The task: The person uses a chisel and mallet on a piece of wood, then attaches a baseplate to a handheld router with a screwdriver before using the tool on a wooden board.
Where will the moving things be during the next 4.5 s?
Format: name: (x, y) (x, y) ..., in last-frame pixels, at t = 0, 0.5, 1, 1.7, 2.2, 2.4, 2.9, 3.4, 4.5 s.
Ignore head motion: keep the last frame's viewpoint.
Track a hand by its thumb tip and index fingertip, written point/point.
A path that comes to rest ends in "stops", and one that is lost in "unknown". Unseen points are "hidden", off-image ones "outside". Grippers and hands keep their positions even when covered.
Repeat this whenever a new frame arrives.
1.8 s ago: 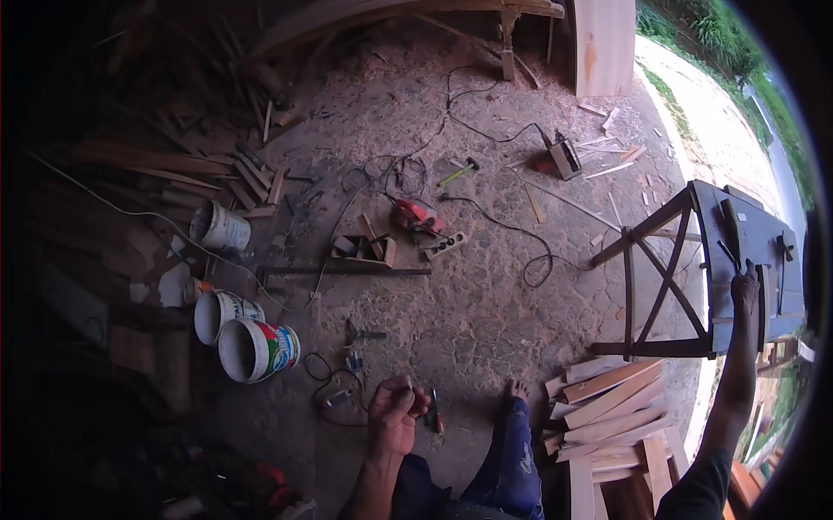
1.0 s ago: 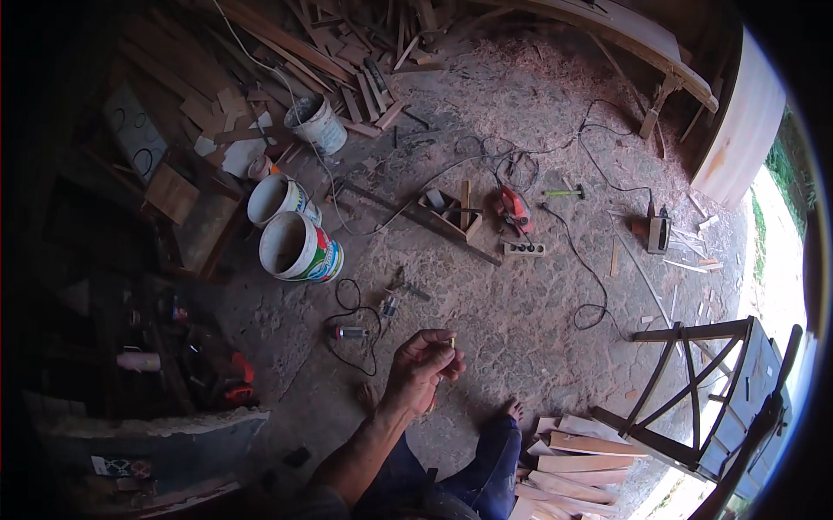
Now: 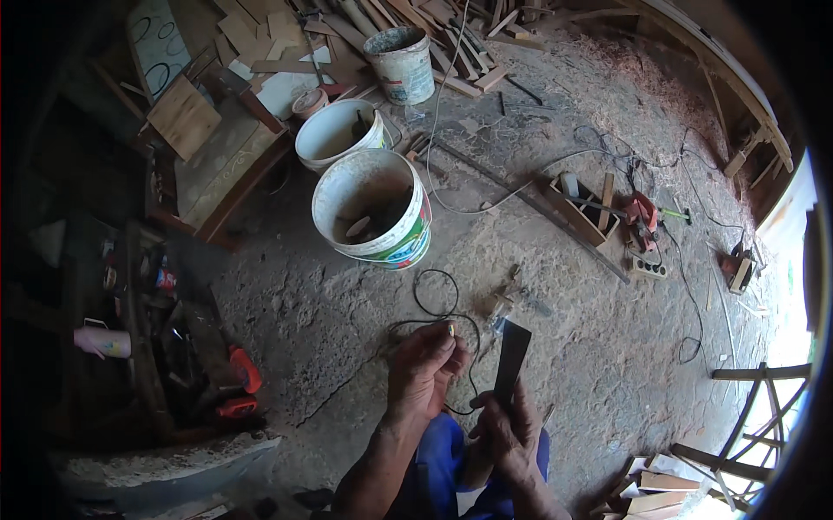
wide chisel with wooden handle: (501, 400) (474, 393) (485, 397) stops
small router bit: (452, 330) (453, 350) (467, 351) (464, 348) (473, 348) (475, 346) (470, 353) (472, 348) (466, 348)
left hand: (446, 338)/(449, 328) (449, 356)/(449, 352) (458, 359)/(462, 349) (458, 359)/(462, 350) (467, 356)/(468, 345) (469, 357)/(471, 345) (464, 361)/(466, 352) stops
right hand: (491, 404)/(510, 362) (468, 403)/(479, 358) (479, 405)/(484, 360) (475, 403)/(479, 360) (482, 409)/(485, 365) (484, 408)/(486, 365) (480, 408)/(486, 363) (484, 404)/(488, 361) (480, 404)/(480, 363)

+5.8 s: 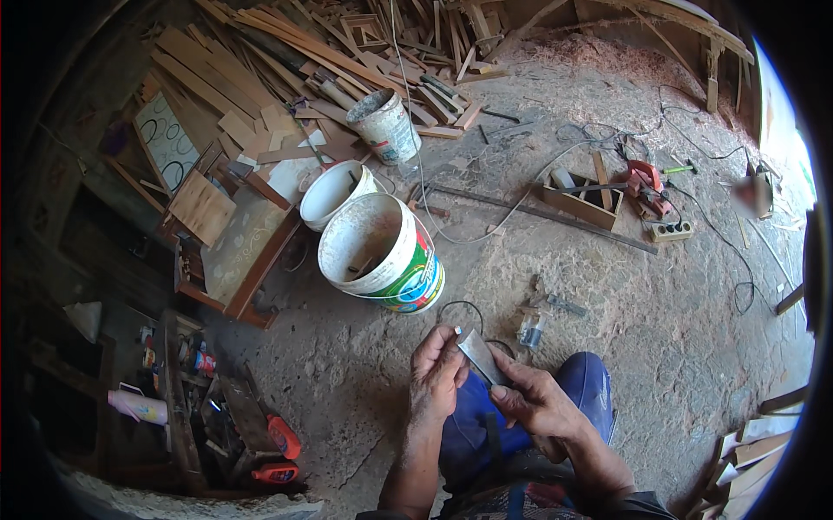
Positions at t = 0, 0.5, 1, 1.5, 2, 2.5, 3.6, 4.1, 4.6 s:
wide chisel with wooden handle: (502, 386) (503, 385) (502, 385) (503, 386) (502, 381) (502, 386) (526, 358) (506, 373) (504, 381)
small router bit: (458, 333) (457, 330) (458, 332) (460, 334) (458, 339) (456, 331) (488, 350) (462, 336) (463, 331)
left hand: (457, 338)/(463, 345) (455, 334)/(464, 343) (458, 340)/(464, 343) (461, 346)/(461, 343) (463, 349)/(466, 357) (453, 340)/(461, 340) (489, 359)/(496, 365) (455, 337)/(463, 350) (461, 338)/(467, 349)
right hand: (492, 394)/(489, 348) (496, 395)/(492, 348) (493, 395)/(490, 348) (496, 394)/(491, 348) (493, 389)/(494, 340) (492, 396)/(489, 348) (497, 348)/(511, 307) (499, 370)/(496, 334) (498, 383)/(493, 345)

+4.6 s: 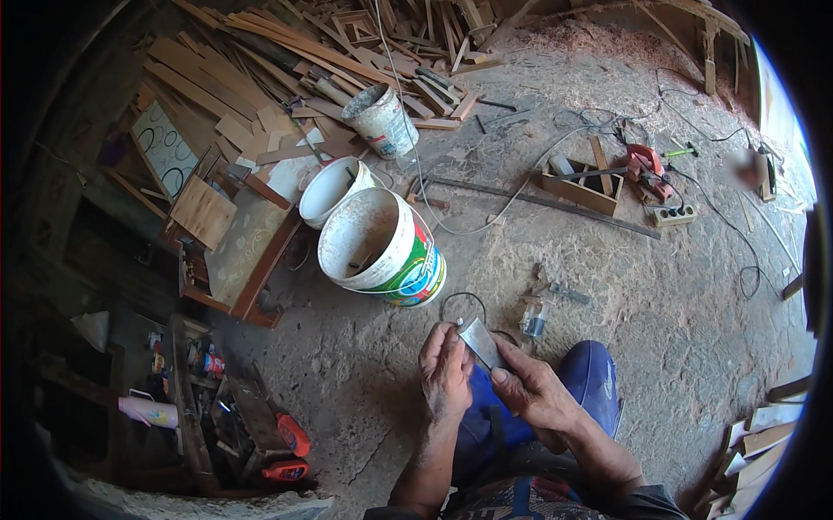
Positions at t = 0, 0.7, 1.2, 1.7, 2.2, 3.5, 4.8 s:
wide chisel with wooden handle: (501, 373) (521, 353) (509, 372) (506, 371) (528, 349) (514, 376) (546, 348)
small router bit: (458, 324) (478, 336) (468, 318) (465, 319) (471, 330) (470, 327) (499, 347)
left hand: (456, 331)/(463, 342) (472, 342)/(480, 358) (462, 328)/(474, 330) (461, 334)/(467, 336) (467, 336)/(476, 351) (460, 332)/(472, 339) (488, 348)/(496, 369)
right hand: (495, 375)/(490, 337) (512, 353)/(510, 321) (503, 375)/(497, 340) (498, 376)/(494, 337) (519, 351)/(518, 310) (510, 379)/(499, 342) (521, 347)/(523, 306)

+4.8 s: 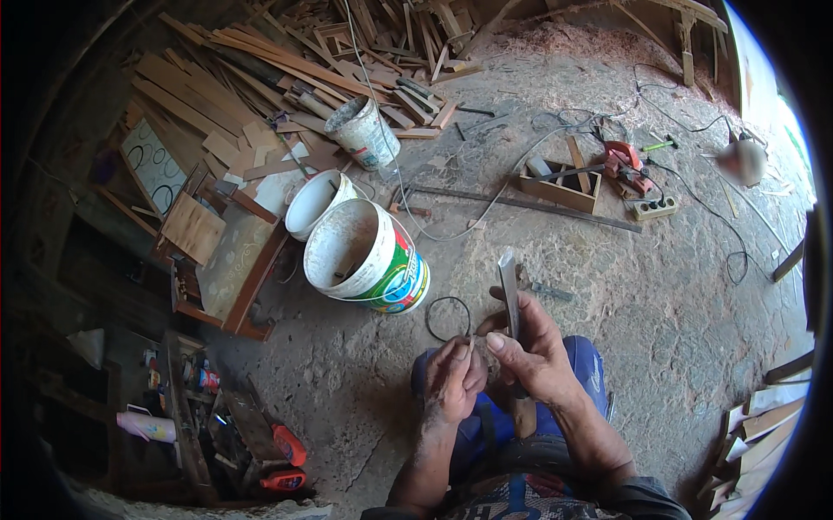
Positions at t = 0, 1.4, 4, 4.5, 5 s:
wide chisel with wooden handle: (515, 341) (482, 366) (610, 365) stops
small router bit: (471, 342) (446, 335) hidden (479, 339) (464, 380)
silver and red corded trim router: hidden hidden (443, 381) (435, 341) (433, 393)
left hand: (460, 343)/(471, 363) (447, 341)/(452, 331) (481, 383)/(484, 363) (452, 354)/(448, 326) (451, 404)/(443, 372)
right hand: (490, 340)/(491, 301) (477, 364)/(469, 337) (517, 357)/(515, 353) (488, 339)/(484, 343) (472, 383)/(475, 379)

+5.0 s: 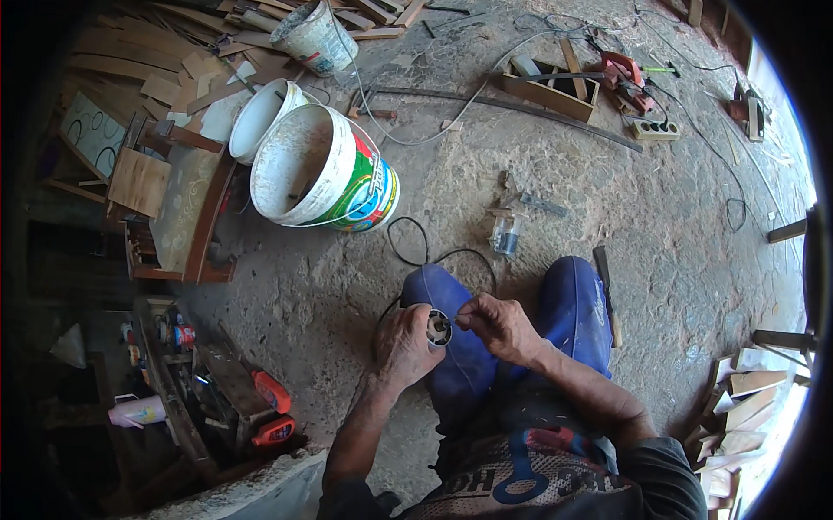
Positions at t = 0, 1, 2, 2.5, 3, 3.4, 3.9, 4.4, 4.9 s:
silver and red corded trim router: (416, 333) (419, 348) (418, 352) (419, 351) (421, 350) (421, 348) (420, 340) (418, 344) (417, 335)
left hand: (438, 344)/(427, 308) (450, 352)/(442, 319) (450, 356)/(444, 321) unknown
right hand: (465, 323)/(467, 318) (473, 335)/(473, 330) (478, 340)/(473, 330) (485, 339)/(474, 324) (482, 339)/(478, 332) (476, 330)/(475, 328) (475, 325)/(473, 313) (476, 329)/(473, 319) (462, 317)/(460, 306)

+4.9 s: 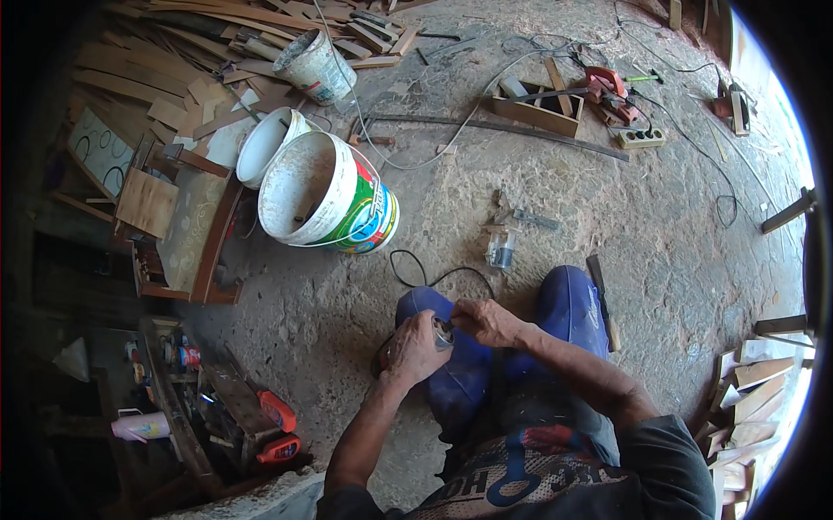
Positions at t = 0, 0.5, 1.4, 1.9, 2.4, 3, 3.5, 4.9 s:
small router bit: (448, 325) (406, 303) (396, 314) hidden hidden hidden hidden hidden
silver and red corded trim router: (416, 344) (403, 351) (401, 367) (445, 355) (456, 357) (465, 367) (473, 372) (474, 368)
clear router base with baseplate: (500, 248) (500, 248) (489, 245) (476, 263) (466, 305) (478, 328) stops
left hand: (448, 347)/(432, 315) (419, 349)/(400, 326) (414, 372)/(407, 352) (458, 369)/(453, 312) (472, 371)/(459, 311) (483, 380)/(472, 334) (489, 382)/(477, 340) (489, 375)/(483, 342)
right hand: (459, 326)/(457, 316) (488, 318)/(487, 312) (505, 233)/(513, 237) (507, 245)/(509, 228) (498, 296)/(494, 274) (491, 335)/(497, 284) (489, 338)/(490, 305) (490, 333)/(492, 300)

